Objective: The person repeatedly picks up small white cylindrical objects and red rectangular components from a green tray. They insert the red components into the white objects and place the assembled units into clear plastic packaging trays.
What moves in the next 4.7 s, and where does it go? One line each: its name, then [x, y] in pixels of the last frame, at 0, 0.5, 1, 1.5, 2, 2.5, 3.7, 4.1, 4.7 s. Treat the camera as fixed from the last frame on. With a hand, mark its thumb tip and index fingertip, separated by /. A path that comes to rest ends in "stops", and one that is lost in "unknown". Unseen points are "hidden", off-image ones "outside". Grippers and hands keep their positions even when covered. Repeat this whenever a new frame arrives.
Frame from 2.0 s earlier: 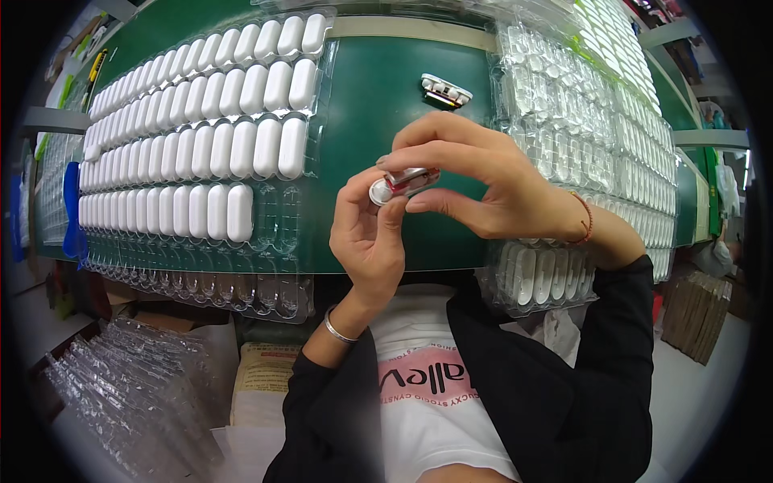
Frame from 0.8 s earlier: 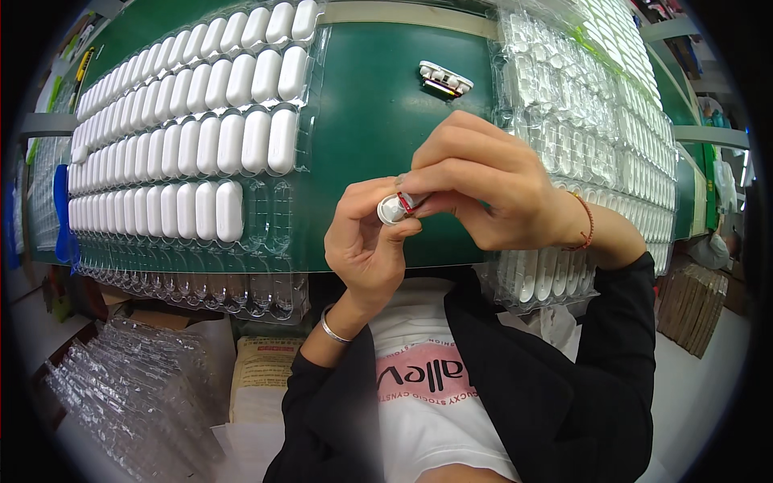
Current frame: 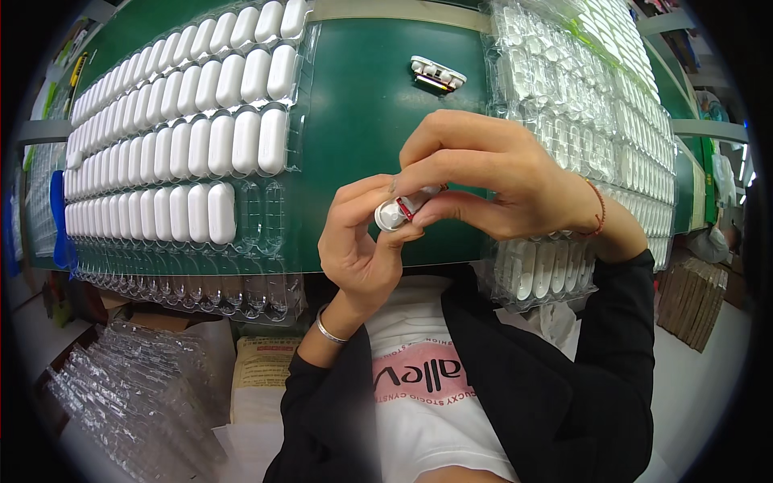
white earbud case insert with battery and red board: [402, 210] [398, 218] [397, 224] [406, 233] [404, 228] [398, 220] [393, 197] [393, 203] [393, 208]
left hand: [422, 222]/[387, 187] [425, 228]/[387, 198] [422, 234]/[379, 200] [439, 240]/[395, 212] [430, 226]/[399, 208] [427, 217]/[395, 201] [419, 218]/[384, 188] stops
right hand: [430, 215]/[411, 197] [420, 218]/[403, 204] [418, 213]/[404, 206] [415, 237]/[405, 210] [413, 214]/[414, 201] [407, 208]/[409, 195] [417, 189]/[392, 162] [422, 193]/[399, 174] [420, 189]/[404, 184]

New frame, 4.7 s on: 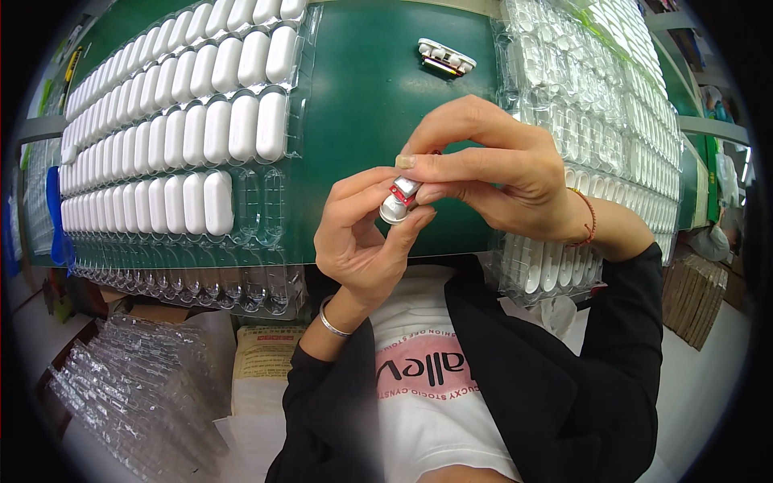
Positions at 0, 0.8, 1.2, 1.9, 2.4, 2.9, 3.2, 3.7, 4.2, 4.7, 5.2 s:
white earbud case insert with battery and red board: [400, 198] [414, 198] [414, 164] outside hidden hidden hidden hidden hidden hidden hidden
white earbud case insert with battery and red board: hidden hidden outside outside outside [388, 136] [386, 152] [394, 188] [399, 188] [408, 190] [389, 194]
left hand: [427, 213]/[386, 180] [435, 231]/[386, 187] [409, 209]/[366, 156] [396, 172]/[399, 153] [393, 174]/[401, 160] [417, 184]/[367, 138] [403, 183]/[366, 147] [405, 203]/[382, 163] [417, 198]/[389, 164] [422, 208]/[394, 171] [401, 195]/[387, 171]
right hand: [428, 178]/[412, 172] [441, 208]/[425, 177] [443, 174]/[420, 150] outside outside [415, 122]/[393, 133] [403, 160]/[378, 147] [421, 193]/[402, 173] [427, 198]/[409, 170] [439, 192]/[433, 164] [435, 197]/[422, 183]

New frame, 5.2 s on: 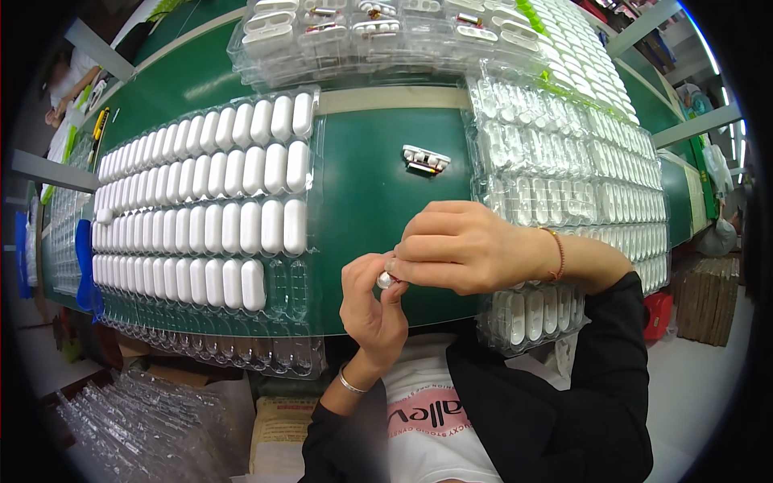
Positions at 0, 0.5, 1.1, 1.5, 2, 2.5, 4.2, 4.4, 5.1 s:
white earbud case insert with battery and red board: [389, 277] [447, 13] hidden hidden hidden hidden hidden hidden hidden
white earbud case insert with battery and red board: hidden hidden outside [384, 184] [385, 262] [392, 260] [404, 249] [401, 251] [401, 262]
left hand: [398, 277]/[386, 259] [387, 265]/[389, 238] [400, 255]/[409, 245] [390, 260]/[353, 227] [392, 269]/[377, 248] [390, 270]/[373, 248] [405, 262]/[397, 242] [401, 262]/[392, 244] [410, 270]/[392, 253]
right hand: [422, 276]/[409, 268] [446, 19]/[436, 7] [383, 3]/outside [422, 163]/[391, 157] [410, 267]/[384, 246] [411, 260]/[395, 248] [416, 252]/[413, 239] [411, 255]/[404, 240] [414, 264]/[402, 247]

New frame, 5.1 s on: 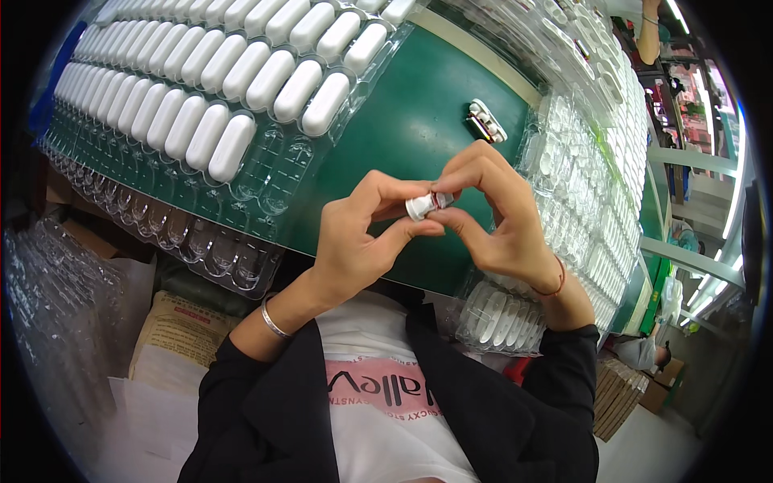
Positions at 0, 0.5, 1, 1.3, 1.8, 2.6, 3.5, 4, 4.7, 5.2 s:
white earbud case insert with battery and red board: [428, 204] [434, 223] [423, 209] [419, 196] [421, 192] [464, 144] [557, 63] [576, 56] hidden hidden
white earbud case insert with battery and dark board: [486, 122] [486, 122] [486, 122] [486, 122] [486, 122] [478, 110] [556, 60] [577, 55] [598, 35] outside
left hand: [430, 218]/[421, 190] [428, 239]/[429, 213] [431, 237]/[425, 193] [419, 222]/[421, 185] [424, 222]/[423, 158] [408, 201]/[423, 173] [414, 212]/[431, 210] [416, 213]/[431, 213] [421, 217]/[438, 218] [420, 221]/[440, 222]
right hand: [439, 213]/[444, 189] [450, 228]/[454, 186] [448, 218]/[448, 199] [456, 227]/[445, 199] [450, 201]/[444, 179] [467, 147]/[481, 108] [544, 62]/[546, 43] [578, 72]/[572, 49] [588, 34]/[586, 15] outside

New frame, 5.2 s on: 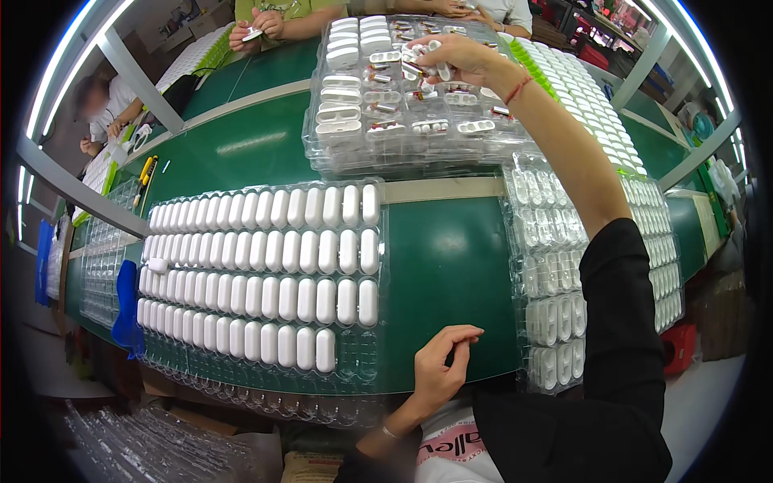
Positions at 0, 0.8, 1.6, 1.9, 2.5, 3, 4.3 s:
white earbud case insert with battery and dark board: [423, 50] [372, 41] [342, 67] stops
right hand: [418, 62]/[409, 51] [374, 52]/[361, 39] [344, 77]/[331, 66] [345, 77]/[335, 65] [350, 59]/[343, 53] [381, 56]/[392, 57] [396, 61]/[387, 52]

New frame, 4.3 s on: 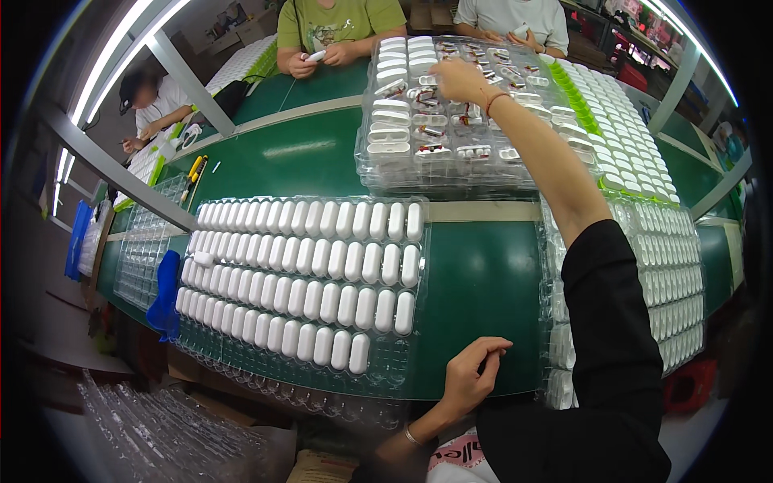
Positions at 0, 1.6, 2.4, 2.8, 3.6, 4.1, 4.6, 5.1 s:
white earbud case insert with battery and red board: [430, 80] [490, 334] [487, 338] [490, 338] [497, 338] [483, 330] [488, 332] [485, 336]
right hand: [442, 82]/[433, 72] [505, 339]/[493, 325] [500, 350]/[496, 331] [500, 346]/[496, 331] [508, 338]/[510, 331] [504, 318]/[503, 303] [504, 314]/[501, 300] [497, 332]/[493, 312]

